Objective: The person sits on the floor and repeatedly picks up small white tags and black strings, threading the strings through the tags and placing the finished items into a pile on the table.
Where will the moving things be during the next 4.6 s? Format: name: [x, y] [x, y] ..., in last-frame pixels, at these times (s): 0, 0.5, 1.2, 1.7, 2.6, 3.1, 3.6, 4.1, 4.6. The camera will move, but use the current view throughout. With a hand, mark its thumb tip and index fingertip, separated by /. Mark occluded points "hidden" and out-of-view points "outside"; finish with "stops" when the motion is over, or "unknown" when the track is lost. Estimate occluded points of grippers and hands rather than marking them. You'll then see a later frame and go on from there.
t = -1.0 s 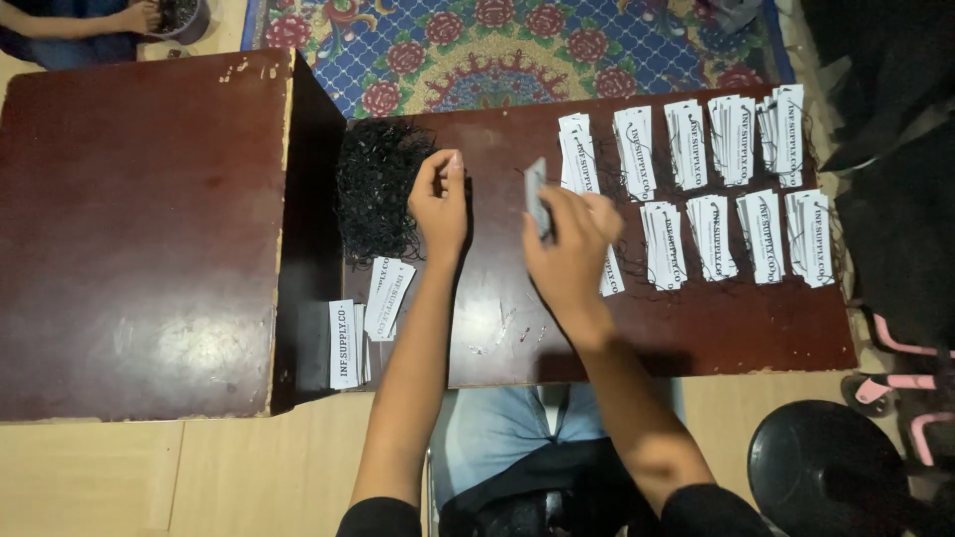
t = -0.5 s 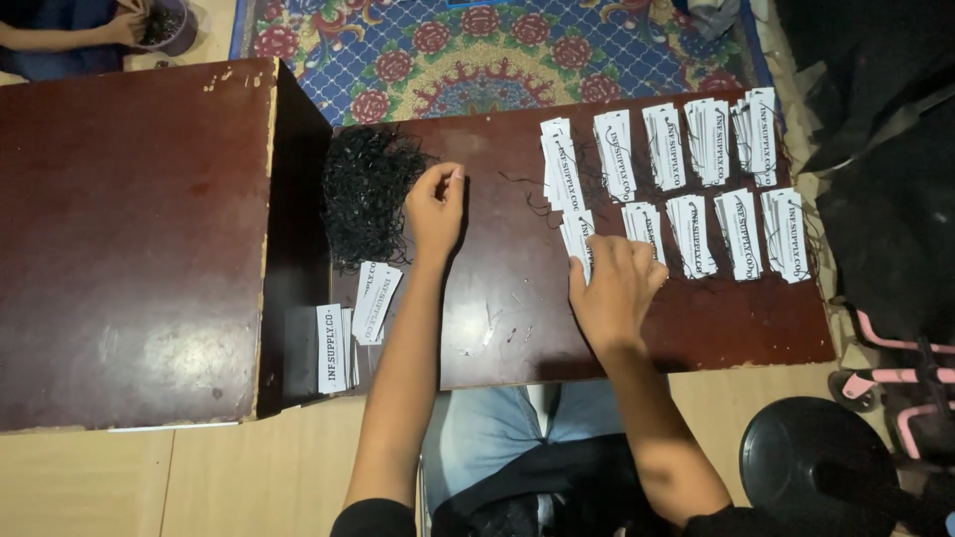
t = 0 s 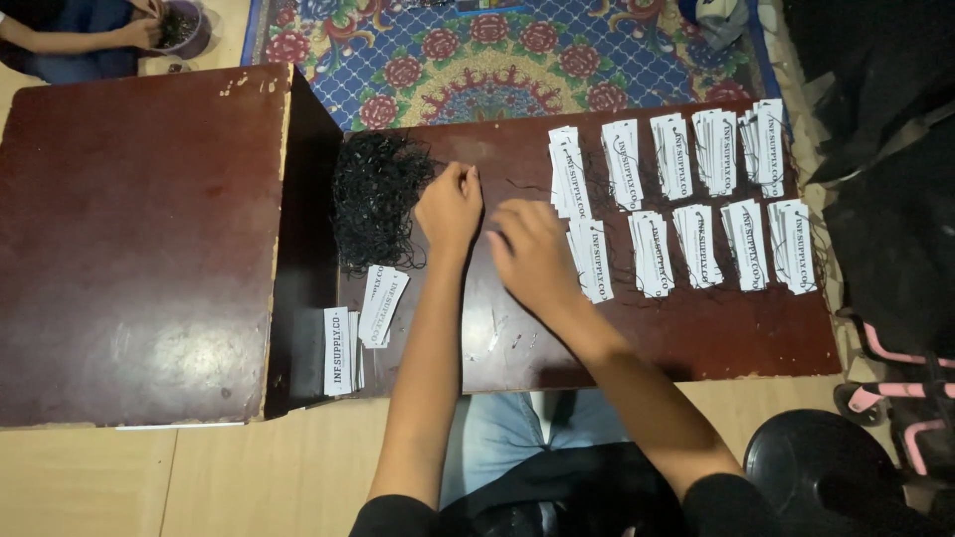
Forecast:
thin black string: hidden hidden hidden hidden hidden hidden [418, 212] [440, 189] [472, 203]
left hand: [471, 173]/[469, 180] [403, 163]/[397, 158] [386, 197]/[380, 191] [418, 172]/[402, 204] [418, 193]/[416, 196] [399, 195]/[406, 192] [421, 217]/[422, 214] [428, 190]/[433, 180] [464, 206]/[467, 185]
right hand: [490, 232]/[493, 224] [472, 219]/[470, 210] [472, 226]/[471, 216] [469, 227]/[469, 216] [468, 228]/[467, 216] [468, 227]/[467, 215] [468, 229]/[468, 218] [471, 220]/[467, 200] [479, 207]/[479, 201]

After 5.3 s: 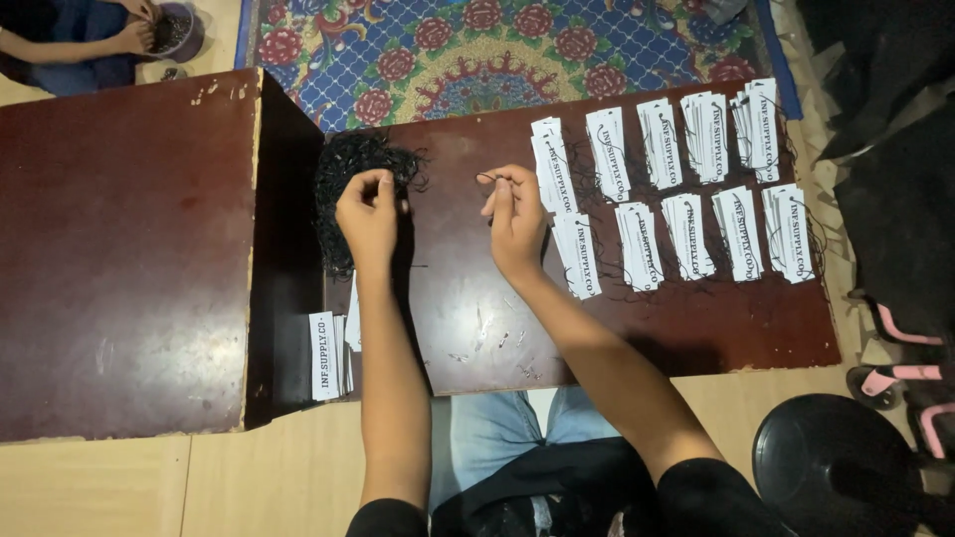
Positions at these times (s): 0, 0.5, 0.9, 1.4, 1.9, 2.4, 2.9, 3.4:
thin black string: [483, 183] [462, 190] [421, 173] [433, 170] [418, 171] [435, 169] [479, 177] [473, 176]
left hand: [393, 179]/[395, 178] [460, 179]/[469, 181] [408, 167]/[414, 166] [424, 166]/[430, 161] [412, 168]/[416, 168] [424, 167]/[433, 166] [480, 183]/[475, 188] [467, 181]/[474, 182]
right hand: [505, 180]/[496, 177] [469, 197]/[465, 195] [453, 231]/[456, 242] [441, 221]/[461, 243] [418, 266]/[463, 283] [415, 286]/[462, 290] [383, 266]/[396, 266] [366, 289]/[361, 259]

